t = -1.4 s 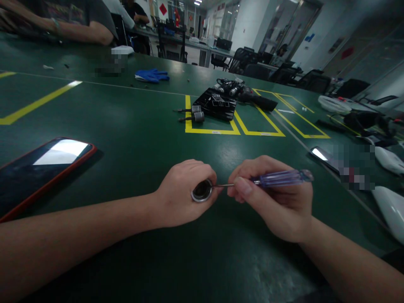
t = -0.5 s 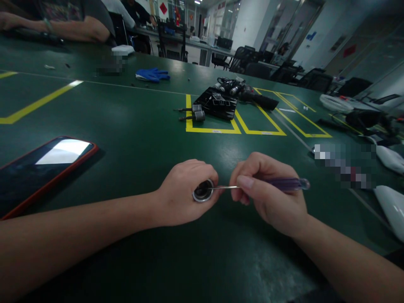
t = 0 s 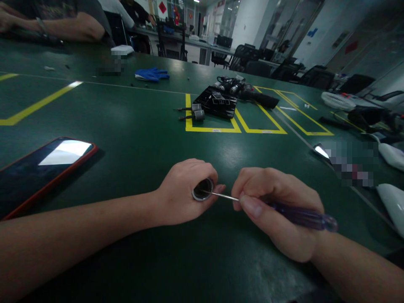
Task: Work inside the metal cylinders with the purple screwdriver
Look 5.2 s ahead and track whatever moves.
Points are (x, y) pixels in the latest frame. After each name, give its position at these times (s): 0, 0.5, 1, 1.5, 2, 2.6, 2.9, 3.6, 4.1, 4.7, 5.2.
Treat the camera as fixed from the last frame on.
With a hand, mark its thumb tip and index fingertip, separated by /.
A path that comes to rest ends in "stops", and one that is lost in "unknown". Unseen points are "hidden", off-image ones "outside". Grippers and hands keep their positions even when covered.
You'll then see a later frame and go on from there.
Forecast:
purple screwdriver: (275, 209) (269, 213) (276, 212) (276, 218) (276, 223) (268, 201) (264, 185) (264, 203) (268, 210) (265, 191) (268, 207)
left hand: (221, 188)/(211, 191) (222, 188)/(212, 191) (221, 188)/(211, 190) (221, 187)/(212, 190) (222, 188)/(212, 191) (219, 191)/(212, 192) (221, 191)/(213, 193) (217, 192)/(213, 188) (216, 194)/(214, 189) (218, 197)/(215, 195) (220, 196)/(215, 193)
right hand: (245, 204)/(252, 220) (239, 207)/(246, 224) (244, 201)/(249, 218) (242, 208)/(247, 222) (243, 212)/(245, 228) (237, 195)/(243, 209) (238, 178)/(244, 194) (238, 205)/(235, 205) (244, 211)/(242, 212) (244, 198)/(250, 200) (248, 204)/(253, 212)

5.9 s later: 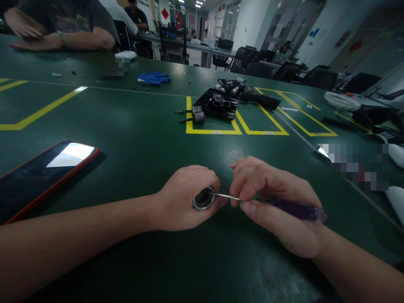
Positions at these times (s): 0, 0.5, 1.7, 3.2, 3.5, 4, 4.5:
purple screwdriver: (269, 205) (263, 196) (276, 219) (265, 196) (268, 203) (268, 202) (271, 205)
right hand: (245, 201)/(248, 207) (241, 200)/(249, 204) (251, 214)/(255, 229) (243, 200)/(252, 203) (243, 203)/(248, 208) (245, 203)/(251, 209) (247, 208)/(257, 215)

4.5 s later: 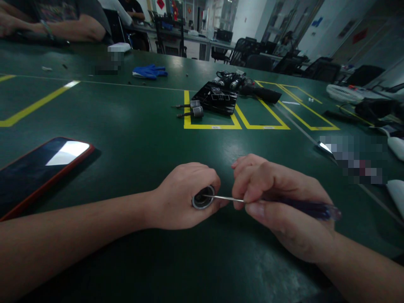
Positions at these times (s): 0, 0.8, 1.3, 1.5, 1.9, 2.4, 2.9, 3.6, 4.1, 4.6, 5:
purple screwdriver: (274, 204) (267, 194) (271, 205) (266, 190) (271, 213) (267, 191) (264, 191) (268, 202) (269, 196) (273, 206) (274, 211)
right hand: (248, 206)/(259, 214) (244, 197)/(251, 203) (244, 207)/(250, 217) (245, 196)/(251, 199) (248, 212)/(251, 225) (243, 196)/(249, 200) (242, 196)/(248, 201) (242, 204)/(247, 213) (246, 200)/(251, 206) (248, 208)/(254, 215) (247, 211)/(256, 225)

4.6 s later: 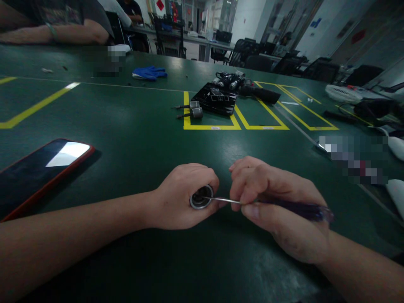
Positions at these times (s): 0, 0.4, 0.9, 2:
purple screwdriver: (270, 205) (271, 209) (276, 216) (273, 223)
right hand: (246, 207)/(252, 214) (245, 210)/(254, 223) (249, 209)/(256, 228) (246, 217)/(251, 240)

